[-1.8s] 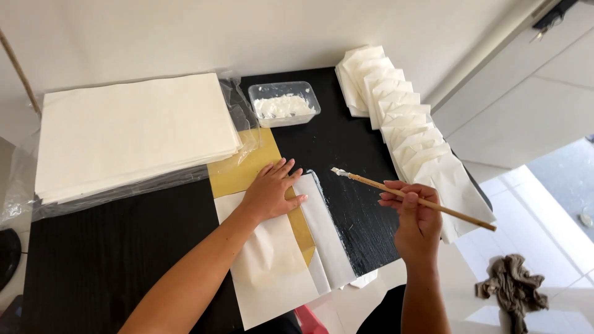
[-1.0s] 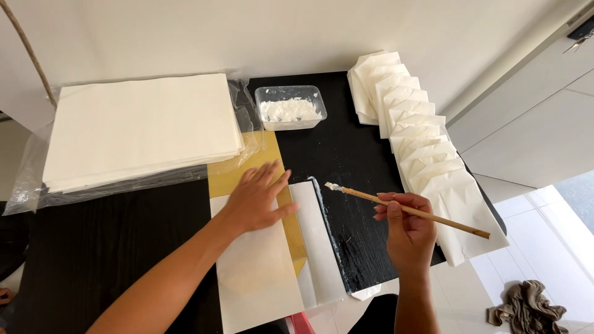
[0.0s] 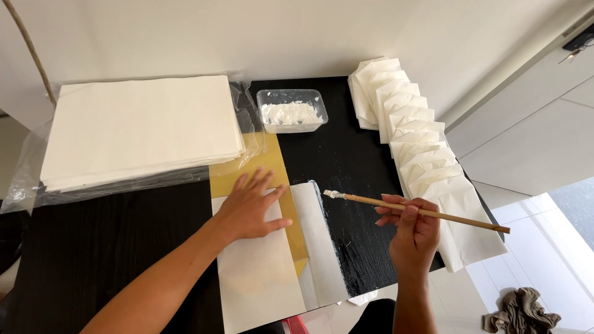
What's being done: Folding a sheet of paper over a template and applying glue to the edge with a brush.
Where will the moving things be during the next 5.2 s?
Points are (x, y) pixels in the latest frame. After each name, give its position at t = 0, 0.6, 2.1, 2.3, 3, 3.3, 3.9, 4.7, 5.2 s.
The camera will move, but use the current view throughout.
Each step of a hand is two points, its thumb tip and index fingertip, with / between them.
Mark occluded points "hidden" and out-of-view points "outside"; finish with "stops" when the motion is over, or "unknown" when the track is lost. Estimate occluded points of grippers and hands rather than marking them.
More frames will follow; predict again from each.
wooden glue brush: (417, 212) (384, 199) (387, 201) (380, 199) (374, 195) (387, 194) (383, 191) (379, 193) (401, 169)
left hand: (290, 222)/(286, 187) (307, 229)/(308, 208) (309, 223)/(305, 199) stops
right hand: (413, 204)/(405, 205) (372, 194)/(369, 194) (362, 190)/(364, 191) (354, 190)/(357, 192) (351, 188)/(351, 189) (363, 193)/(360, 196) (363, 194)/(358, 196) (362, 198)/(357, 203) (370, 174)/(366, 177)

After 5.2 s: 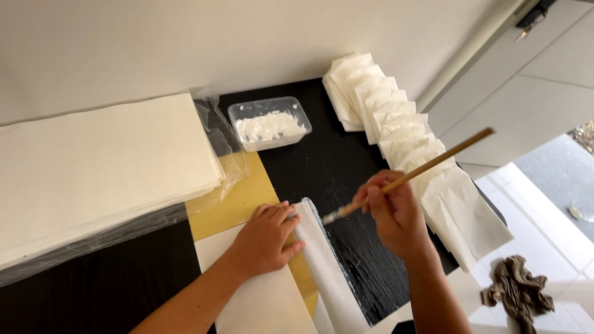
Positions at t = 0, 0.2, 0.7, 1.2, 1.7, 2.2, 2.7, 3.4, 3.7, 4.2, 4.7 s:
wooden glue brush: (407, 177) (383, 132) (309, 116) (319, 118) (322, 119) (333, 123) (427, 195) (442, 264) (412, 249) (438, 261) (427, 259)
right hand: (372, 188)/(367, 191) (343, 130)/(341, 127) (281, 113)/(284, 119) (293, 114)/(297, 117) (299, 113)/(303, 116) (316, 118)/(322, 119) (403, 192)/(398, 193) (383, 258)/(388, 262) (361, 243)/(365, 244) (381, 252)/(382, 255) (379, 267)/(382, 271)

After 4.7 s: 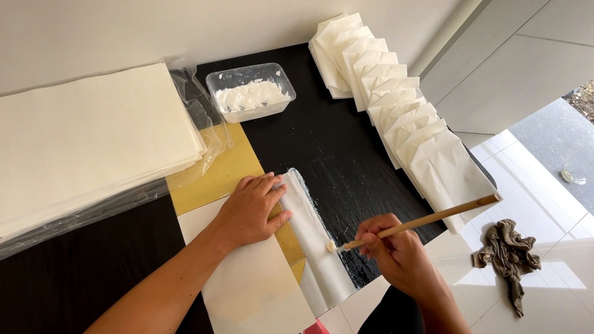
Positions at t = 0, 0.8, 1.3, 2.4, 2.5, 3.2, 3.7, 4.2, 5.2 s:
wooden glue brush: (414, 224) (373, 196) (393, 202) (449, 238) (459, 247) (427, 253) (459, 212) (313, 93) (302, 95)
right hand: (366, 234)/(370, 237) (333, 189)/(329, 187) (354, 204)/(354, 210) (396, 250)/(387, 248) (398, 247)/(394, 250) (388, 270)/(388, 275) (399, 206)/(389, 200) (285, 94)/(279, 87) (277, 92)/(270, 86)

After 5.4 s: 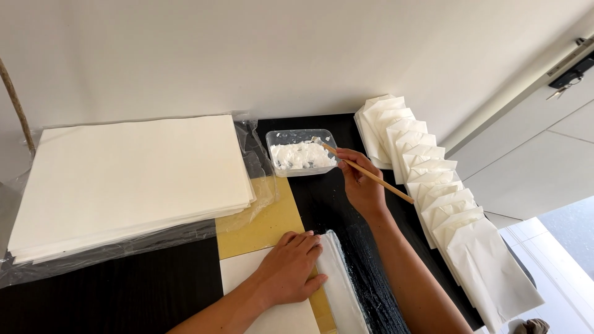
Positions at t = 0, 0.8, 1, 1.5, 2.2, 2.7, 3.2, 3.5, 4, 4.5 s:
wooden glue brush: (363, 170) outside outside outside outside outside outside outside (462, 323) outside
right hand: (342, 162)/(337, 156) (471, 329)/(464, 330) outside outside outside outside outside outside (416, 314)/(407, 312) outside

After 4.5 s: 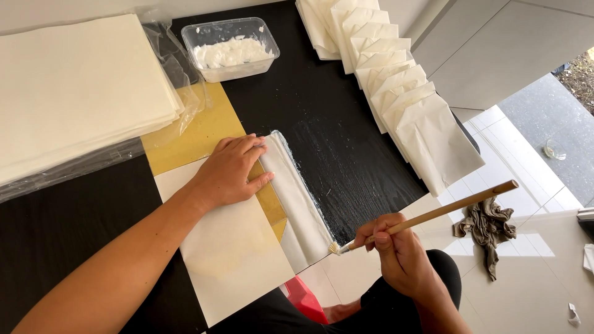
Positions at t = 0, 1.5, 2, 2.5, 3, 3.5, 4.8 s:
wooden glue brush: (423, 218) (426, 224) (403, 181) (371, 136) (337, 100) (345, 114) (372, 200)
right hand: (382, 234)/(376, 237) (382, 239)/(377, 242) (363, 203)/(360, 209) (331, 155)/(330, 158) (303, 115)/(304, 117) (302, 112)/(303, 115) (355, 222)/(355, 233)

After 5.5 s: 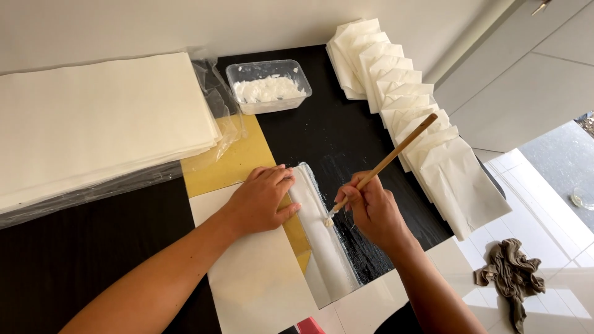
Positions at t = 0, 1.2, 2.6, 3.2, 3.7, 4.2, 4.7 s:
wooden glue brush: (382, 164) (382, 171) (461, 239) (424, 203) (436, 236) (429, 253) (418, 200)
right hand: (347, 186)/(349, 188) (341, 180)/(343, 181) (396, 250)/(405, 245) (366, 210)/(367, 202) (375, 243)/(373, 238) (399, 286)/(399, 293) (372, 231)/(367, 222)

